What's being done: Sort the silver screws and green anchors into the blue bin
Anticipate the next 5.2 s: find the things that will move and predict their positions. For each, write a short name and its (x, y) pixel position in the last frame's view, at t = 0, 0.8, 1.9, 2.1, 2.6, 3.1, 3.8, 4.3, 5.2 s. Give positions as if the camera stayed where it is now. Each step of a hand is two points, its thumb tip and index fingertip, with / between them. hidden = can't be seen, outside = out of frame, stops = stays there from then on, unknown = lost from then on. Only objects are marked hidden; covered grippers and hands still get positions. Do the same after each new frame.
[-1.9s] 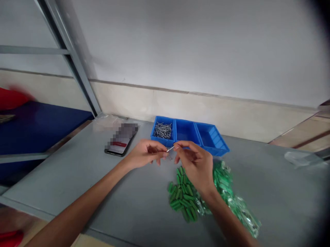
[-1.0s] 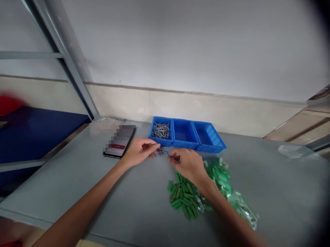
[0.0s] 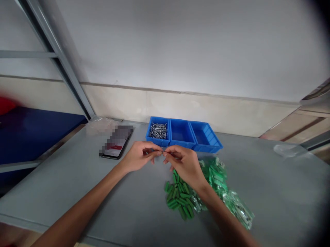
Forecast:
silver screw: (163, 152) (160, 148) (159, 149) (159, 150) (180, 131) hidden hidden hidden hidden
left hand: (162, 153)/(164, 153) (159, 146)/(160, 150) (159, 147)/(157, 156) (158, 147)/(155, 156) (157, 144)/(154, 156) (153, 143)/(145, 153) (158, 150)/(158, 151) (159, 152)/(161, 152) (156, 148)/(159, 146)
right hand: (166, 154)/(163, 155) (164, 153)/(162, 152) (163, 154)/(160, 152) (162, 156)/(159, 153) (179, 145)/(176, 136) (170, 144)/(166, 145) (169, 151)/(166, 152) (164, 149)/(162, 150) (162, 154)/(157, 153)

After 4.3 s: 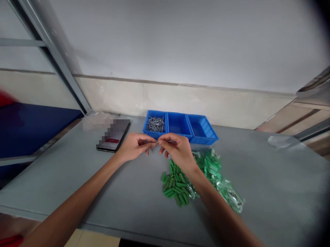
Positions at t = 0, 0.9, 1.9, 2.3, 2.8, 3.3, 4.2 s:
silver screw: hidden hidden hidden (154, 146) (155, 149) (159, 139) (154, 141)
left hand: (156, 145)/(157, 144) (153, 140)/(155, 138) (149, 141)/(151, 142) (149, 144)/(153, 144) (152, 149)/(155, 148) (156, 141)/(156, 143) (152, 135)/(155, 137)
right hand: (160, 141)/(158, 142) (158, 147)/(154, 145) (166, 132)/(162, 130) (159, 147)/(157, 147) (161, 153)/(161, 156) (165, 140)/(163, 143) (158, 147)/(154, 149)

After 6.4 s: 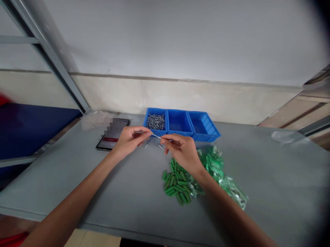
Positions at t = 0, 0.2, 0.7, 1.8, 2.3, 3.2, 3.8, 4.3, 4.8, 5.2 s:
silver screw: hidden hidden hidden (151, 145) (161, 138) (156, 141) (162, 145) hidden hidden hidden
left hand: (152, 134)/(153, 136) (152, 133)/(155, 132) (154, 138)/(158, 134) (147, 144)/(146, 145) (158, 138)/(156, 141) (153, 135)/(160, 133) (160, 152)/(161, 151) (152, 145)/(151, 149) (154, 146)/(154, 147) (157, 145)/(159, 144)
right hand: (164, 140)/(160, 141) (160, 143)/(158, 144) (158, 147)/(157, 147) (176, 130)/(173, 130) (168, 139)/(164, 141) (160, 149)/(157, 152) (169, 141)/(167, 145) (171, 130)/(168, 129) (166, 149)/(164, 150) (164, 145)/(160, 144)

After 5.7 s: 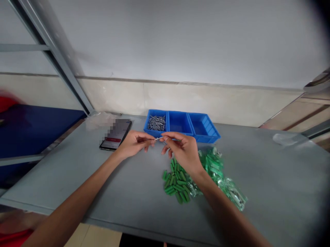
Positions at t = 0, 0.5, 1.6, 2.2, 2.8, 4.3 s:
silver screw: hidden hidden (171, 142) (170, 144) (166, 140) (159, 147)
left hand: (156, 142)/(158, 141) (151, 133)/(154, 136) (154, 136)/(155, 145) (156, 141)/(154, 150) (160, 143)/(162, 143) (161, 150)/(163, 152)
right hand: (165, 137)/(161, 136) (158, 146)/(156, 147) (180, 128)/(179, 126) (173, 145)/(172, 143) (171, 142)/(170, 144) (164, 148)/(160, 147)

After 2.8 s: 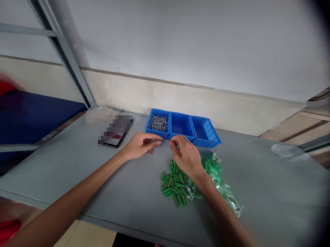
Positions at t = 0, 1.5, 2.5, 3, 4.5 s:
silver screw: (168, 141) (160, 148) hidden hidden (162, 142)
left hand: (161, 143)/(163, 144) (162, 150)/(163, 153) (165, 161)/(167, 156) (159, 152)/(159, 149) (160, 140)/(161, 141)
right hand: (172, 143)/(171, 145) (165, 149)/(161, 148) (175, 185)/(181, 159) (173, 154)/(171, 150) (166, 146)/(162, 144)

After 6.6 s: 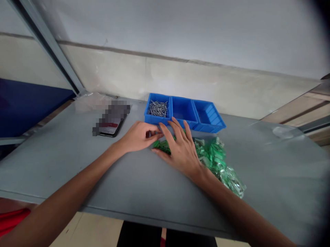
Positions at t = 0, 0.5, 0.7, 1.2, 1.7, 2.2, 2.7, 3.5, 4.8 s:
pile of green anchors: (168, 148) (178, 147) stops
green anchor: hidden hidden hidden hidden (171, 143) (169, 139) (169, 137) (171, 135) (181, 108)
left hand: (161, 136)/(160, 139) (155, 146)/(156, 141) (153, 145)/(157, 142) (153, 143)/(156, 142) (155, 144)/(154, 146) (169, 142)/(168, 139) (170, 141)/(169, 139) (170, 136)/(167, 143) (157, 142)/(158, 145)
right hand: (156, 149)/(162, 126) (180, 145)/(179, 145) (177, 147)/(176, 148) (176, 142)/(174, 146) (175, 143)/(178, 151) (174, 143)/(169, 140) (178, 140)/(172, 138) (177, 138)/(173, 138) (194, 129)/(188, 127)

